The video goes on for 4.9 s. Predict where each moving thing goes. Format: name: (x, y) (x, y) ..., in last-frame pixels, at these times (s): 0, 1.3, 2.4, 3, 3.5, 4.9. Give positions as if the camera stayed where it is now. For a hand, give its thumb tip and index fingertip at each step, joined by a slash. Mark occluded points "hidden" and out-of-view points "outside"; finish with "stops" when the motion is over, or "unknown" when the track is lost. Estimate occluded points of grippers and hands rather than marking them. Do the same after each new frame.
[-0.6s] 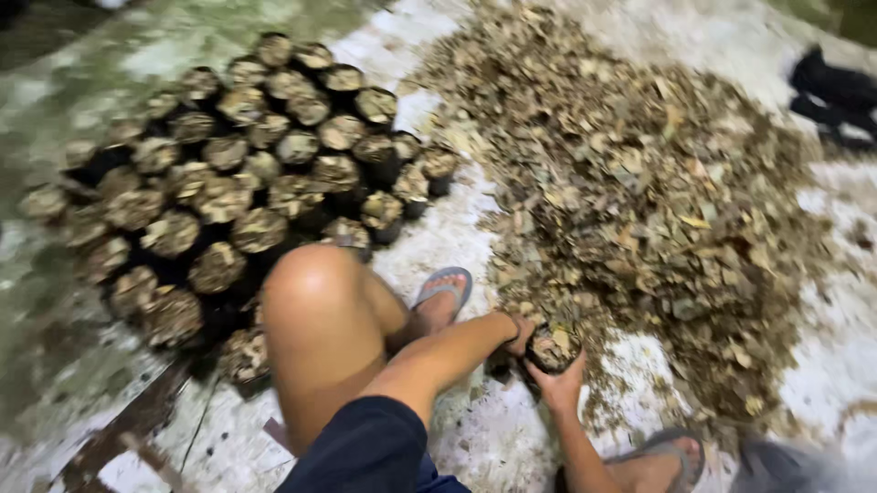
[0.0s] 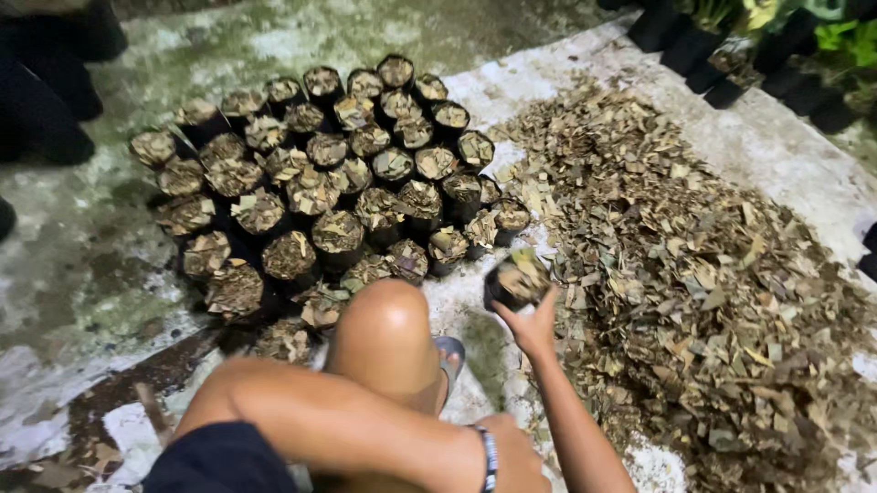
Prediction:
black planting bag filled with dry leaves: (518, 281) (482, 218) (477, 245) stops
empty black plastic planting bag: hidden hidden hidden outside outside (773, 470)
left hand: (528, 491)/(524, 487) (486, 183)/(504, 172) (480, 165)/(482, 151) (562, 303)/(581, 304) (548, 399)/(554, 406) (771, 471)/(756, 470)
right hand: (495, 308)/(544, 280) (484, 213)/(511, 182) (507, 223)/(533, 197) outside outside (754, 487)/outside

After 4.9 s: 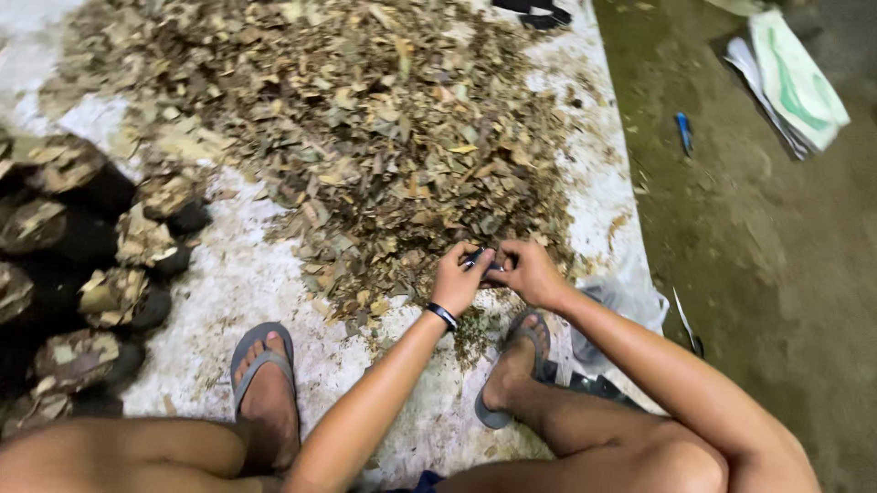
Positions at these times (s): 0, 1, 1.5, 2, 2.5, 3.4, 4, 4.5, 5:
empty black plastic planting bag: (484, 262) (475, 249) (484, 257) (486, 259) (485, 267) (488, 265) (482, 277) (472, 274) (463, 287)
left hand: (490, 250)/(484, 253) (466, 258)/(467, 248) (481, 269)/(476, 261) (479, 269)/(471, 262) (471, 276)/(475, 267) (459, 275)/(460, 256) (466, 283)/(469, 260) (455, 279)/(459, 259) (434, 278)/(443, 264)
right hand: (485, 275)/(505, 267) (502, 248)/(503, 250) (489, 271)/(492, 265) (500, 269)/(503, 272) (491, 285)/(488, 281) (515, 275)/(518, 260) (491, 285)/(498, 252) (491, 318)/(479, 294) (483, 326)/(479, 316)

